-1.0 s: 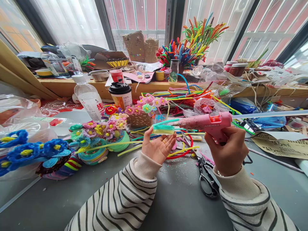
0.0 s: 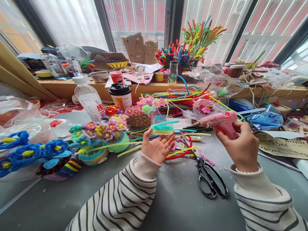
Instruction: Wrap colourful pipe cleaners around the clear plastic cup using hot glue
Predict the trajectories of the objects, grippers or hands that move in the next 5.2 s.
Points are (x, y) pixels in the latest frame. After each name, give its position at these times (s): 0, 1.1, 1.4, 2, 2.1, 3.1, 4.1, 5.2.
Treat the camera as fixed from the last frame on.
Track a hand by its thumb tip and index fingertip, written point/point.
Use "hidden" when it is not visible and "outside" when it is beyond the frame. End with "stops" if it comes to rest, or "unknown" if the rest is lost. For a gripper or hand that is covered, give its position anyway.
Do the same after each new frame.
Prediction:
clear plastic cup wrapped in teal and yellow pipe cleaners: (162, 127) (162, 127) (163, 127) (167, 130) (168, 131) (173, 134) (174, 134) (175, 135)
left hand: (153, 127)/(169, 129) (159, 128)/(161, 121) (158, 130)/(160, 120) (160, 132)/(170, 128) (161, 132)/(171, 127) (159, 135)/(174, 130) (160, 134)/(178, 132) (162, 131)/(184, 140)
right hand: (214, 129)/(228, 125) (186, 135)/(187, 139) (185, 140)/(188, 143) (186, 140)/(191, 145) (187, 141)/(191, 145) (187, 147)/(191, 148) (187, 143)/(191, 147) (186, 143)/(186, 136)

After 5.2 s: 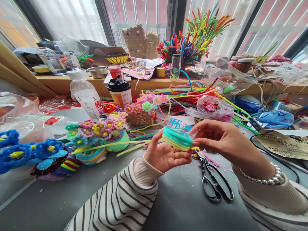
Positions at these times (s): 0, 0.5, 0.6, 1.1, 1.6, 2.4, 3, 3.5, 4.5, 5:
clear plastic cup wrapped in teal and yellow pipe cleaners: (178, 135) (178, 135) (178, 135) (178, 132) (177, 133) (176, 132) (164, 126) (163, 125) (161, 127) (160, 127)
pink hot glue gun: hidden hidden hidden hidden hidden hidden (224, 147) (225, 146) (197, 116) (191, 115)
left hand: (163, 130)/(188, 141) (163, 129)/(187, 145) (163, 128)/(187, 143) (171, 135)/(179, 127) (173, 137)/(180, 128) (172, 135)/(178, 126) (159, 126)/(168, 125) (157, 125)/(164, 124) (154, 126)/(162, 128) (153, 126)/(163, 127)
right hand: (190, 144)/(190, 136) (189, 146)/(193, 142) (188, 145)/(193, 142) (185, 145)/(192, 142) (184, 145)/(189, 143) (183, 145)/(188, 141) (220, 129)/(217, 128) (224, 152)/(235, 153) (192, 124)/(203, 116) (186, 124)/(195, 119)

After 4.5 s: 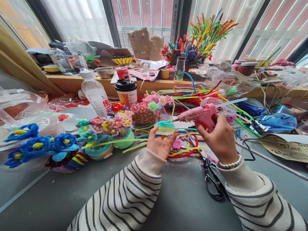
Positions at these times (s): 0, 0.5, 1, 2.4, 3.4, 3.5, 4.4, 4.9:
pink hot glue gun: (201, 116) (195, 115) (193, 116) (195, 116) (197, 117) (198, 116) (201, 115) (238, 137)
right hand: (196, 123)/(207, 117) (190, 123)/(198, 119) (188, 124)/(197, 123) (194, 125)/(200, 125) (195, 125)/(202, 125) (196, 125)/(202, 125) (199, 124)/(205, 121) (233, 143)/(241, 149)

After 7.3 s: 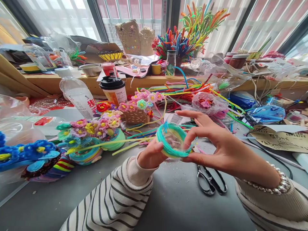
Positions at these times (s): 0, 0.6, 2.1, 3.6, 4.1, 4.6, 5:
left hand: (165, 142)/(178, 130) (168, 136)/(177, 126) (174, 144)/(176, 127) (168, 146)/(174, 127) stops
right hand: (184, 161)/(186, 152) (183, 155)/(188, 148) (179, 150)/(186, 146) (182, 152)/(182, 149) stops

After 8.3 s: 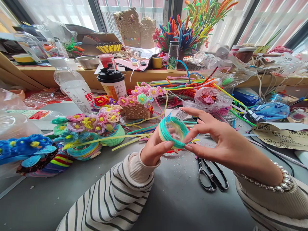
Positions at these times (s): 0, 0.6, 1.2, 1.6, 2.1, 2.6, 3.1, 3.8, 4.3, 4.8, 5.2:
clear plastic cup wrapped in teal and yellow pipe cleaners: (174, 130) (174, 130) (174, 130) (175, 128) (177, 126) (175, 127) (178, 131) (167, 123) (154, 113) (158, 118) (151, 110)
left hand: (173, 143)/(177, 123) (173, 142)/(176, 123) (174, 142)/(176, 123) (175, 136)/(178, 125) (175, 132)/(177, 128) (171, 129)/(180, 129) (174, 130)/(181, 127) (168, 127)/(169, 121) (152, 118)/(156, 112) (144, 115)/(165, 123) (140, 111)/(165, 118)
right hand: (186, 147)/(185, 146) (187, 147)/(185, 145) (187, 147)/(185, 145) (187, 142)/(187, 141) (188, 136)/(188, 137) (189, 138)/(184, 132) (185, 133)/(188, 137) (217, 125)/(220, 123) (217, 146)/(217, 146) (207, 148)/(206, 146) (168, 138)/(171, 129)

